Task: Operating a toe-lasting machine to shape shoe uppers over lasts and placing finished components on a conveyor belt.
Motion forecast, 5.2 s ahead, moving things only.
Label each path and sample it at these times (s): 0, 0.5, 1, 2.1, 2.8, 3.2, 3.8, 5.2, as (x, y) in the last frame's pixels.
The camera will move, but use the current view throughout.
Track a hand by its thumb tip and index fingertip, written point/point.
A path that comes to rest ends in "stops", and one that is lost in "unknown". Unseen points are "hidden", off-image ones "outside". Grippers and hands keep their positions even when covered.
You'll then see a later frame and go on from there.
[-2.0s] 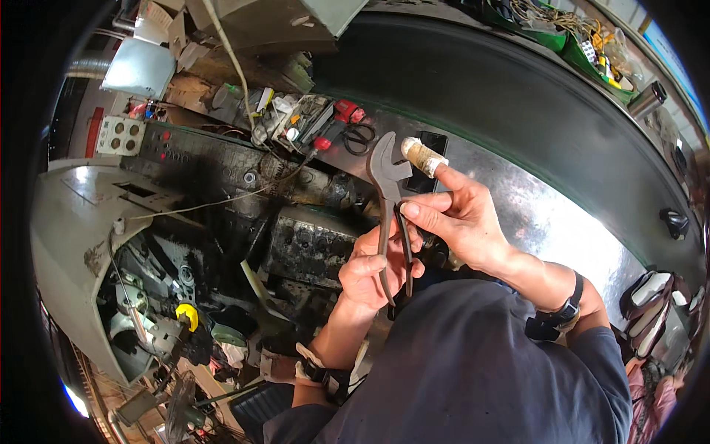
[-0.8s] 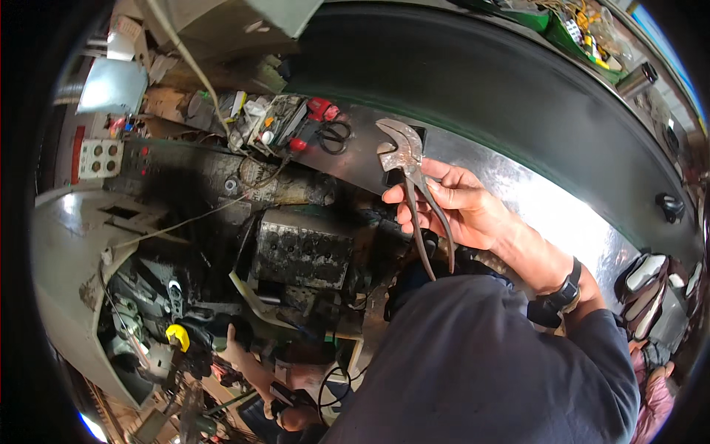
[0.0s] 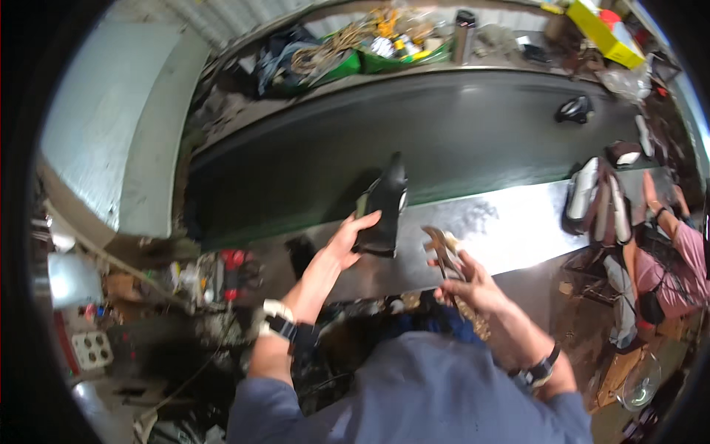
metal lasting pliers: (447, 258) (530, 287) (359, 247) hidden hidden hidden hidden hidden
black lasted shoe with white insole: (384, 209) (517, 143) stops
left hand: (378, 214)/(383, 210) (479, 177)/(475, 168) (385, 297)/(351, 256) (362, 325)/(376, 309) (353, 326)/(368, 308) (346, 331)/(361, 314) (352, 332)/(369, 310) (348, 325)/(364, 309)
right hand: (445, 282)/(442, 248) (508, 306)/(524, 272) (353, 267)/(352, 233) (422, 277)/(430, 262) (441, 273)/(449, 230) (444, 277)/(444, 229) stops

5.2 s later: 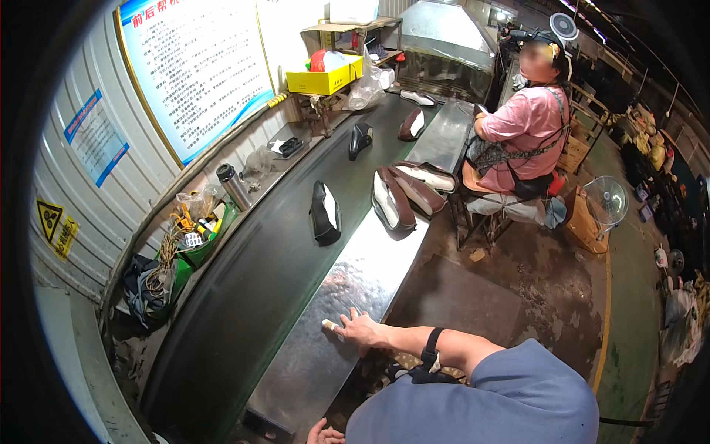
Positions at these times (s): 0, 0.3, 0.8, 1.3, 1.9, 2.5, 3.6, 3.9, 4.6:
black leather shoe upper: hidden hidden outside outside outside (217, 383) (298, 329) (308, 360) (293, 371)
green shoe last with white insole: hidden hidden outside outside (168, 443) (171, 443) (277, 370) (314, 374) (347, 371)
left hand: (323, 438)/(326, 420) (322, 437)/(327, 419) (328, 433)/(332, 417) outside/(273, 443) outside outside (330, 386)/(334, 371) (274, 354)/(294, 349) (277, 356)/(277, 360)
right hand: (367, 352)/(331, 325) (367, 351)/(332, 322) (369, 340)/(349, 305) (366, 338)/(335, 312) (289, 353)/(273, 331) (248, 359)/(258, 354) (352, 304)/(347, 310) (357, 338)/(352, 328) (355, 390)/(339, 344)

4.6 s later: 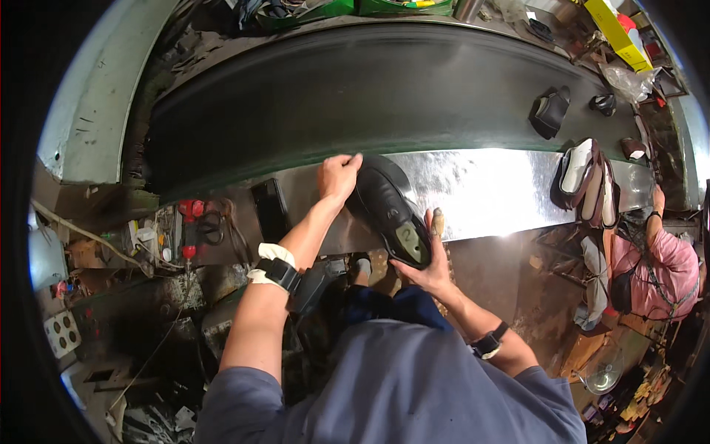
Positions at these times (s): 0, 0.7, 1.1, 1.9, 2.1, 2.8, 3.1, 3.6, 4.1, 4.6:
black leather shoe upper: (383, 200) (365, 234) (291, 365) outside outside outside outside (216, 440) stops
green shoe last with white insole: (408, 239) (406, 269) (360, 365) outside outside outside stops
left hand: (358, 155)/(351, 157) (344, 189)/(333, 191) (260, 306)/(253, 304) outside outside/(240, 443) (234, 443)/(235, 437) (236, 438)/(234, 432) (236, 433)/(232, 424) (285, 443)/(287, 437) (331, 421)/(330, 419)
right hand: (395, 262)/(434, 213) (415, 289)/(423, 228) (323, 305)/(320, 284) (225, 432)/(219, 422) (220, 426)/(213, 410) (215, 422)/(208, 400) (216, 417)/(206, 397) (213, 418)/(205, 393) (219, 392)/(213, 370) (236, 332)/(228, 298)

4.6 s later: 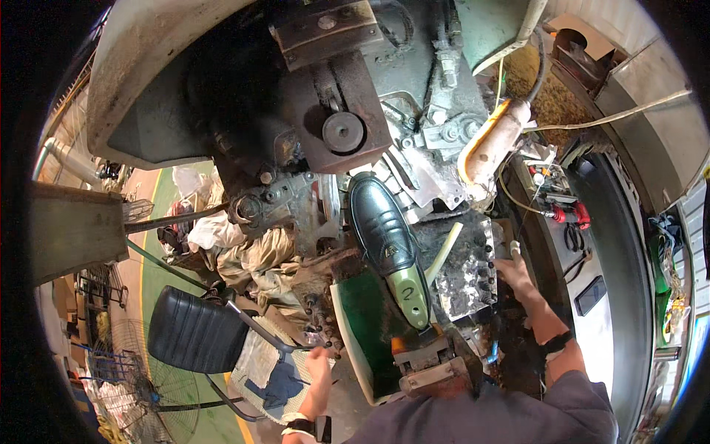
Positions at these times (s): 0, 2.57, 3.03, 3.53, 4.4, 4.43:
left hand: (326, 351)/(324, 348) outside outside (259, 393)/(270, 374) (334, 334)/(341, 320) (332, 337)/(340, 323)
right hand: (495, 262)/(512, 249) (681, 335)/(675, 289) unknown

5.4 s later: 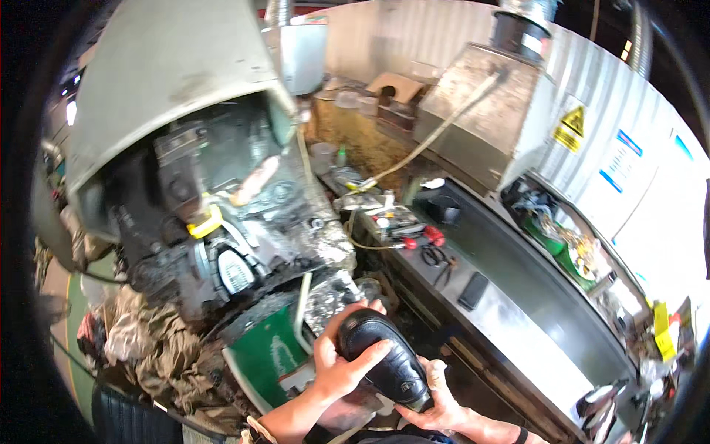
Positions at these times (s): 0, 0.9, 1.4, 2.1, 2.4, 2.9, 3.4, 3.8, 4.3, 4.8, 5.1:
black leather shoe upper: (383, 355) (520, 324) (549, 312) (550, 305) (553, 309) (555, 337) (539, 349) (546, 339) (532, 348) (558, 344) (578, 342)
green shoe last with white insole: hidden (542, 315) hidden hidden hidden (555, 325) (556, 351) (571, 344) (555, 346) (571, 341) (580, 343)
left hand: (389, 343)/(370, 307) (533, 309)/(529, 321) (543, 329)/(548, 308) (543, 314)/(553, 295) (550, 316)/(558, 298) (542, 351)/(559, 337) (524, 301)/(522, 312) (546, 289)/(541, 303) (520, 309)/(514, 310) (480, 298)/(476, 299) (456, 255)/(452, 239)
right hand: (401, 403)/(415, 358) (545, 348)/(560, 323) (543, 327)/(564, 301) (541, 316)/(558, 293) (546, 322)/(561, 299) (562, 324)/(566, 331) (558, 356)/(554, 356) (570, 356)/(559, 356) (563, 350)/(558, 350) (581, 343)/(579, 344) (574, 334)/(580, 330)

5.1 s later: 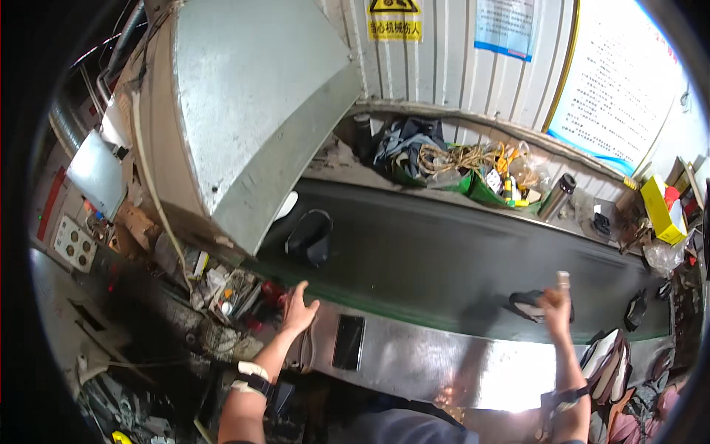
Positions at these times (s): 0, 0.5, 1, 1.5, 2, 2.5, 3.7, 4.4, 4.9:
black leather shoe upper: (309, 236) (385, 273) (445, 310) (481, 350) (522, 355) (434, 367) (412, 407) outside outside
green shoe last with white insole: (285, 206) (285, 206) (314, 231) (350, 260) (441, 358) (448, 401) outside outside outside
left hand: (313, 304)/(299, 285) (343, 234)/(340, 237) (329, 216)/(328, 205) (341, 279)/(350, 265) (444, 406)/(455, 401) (421, 327)/(419, 329) (407, 365)/(394, 360) outside outside
right hand: (535, 301)/(543, 288) (419, 299)/(436, 296) (462, 336)/(465, 334) (490, 359)/(487, 349) (530, 385)/(518, 377) (438, 420)/(436, 407) (444, 398)/(448, 383) outside outside

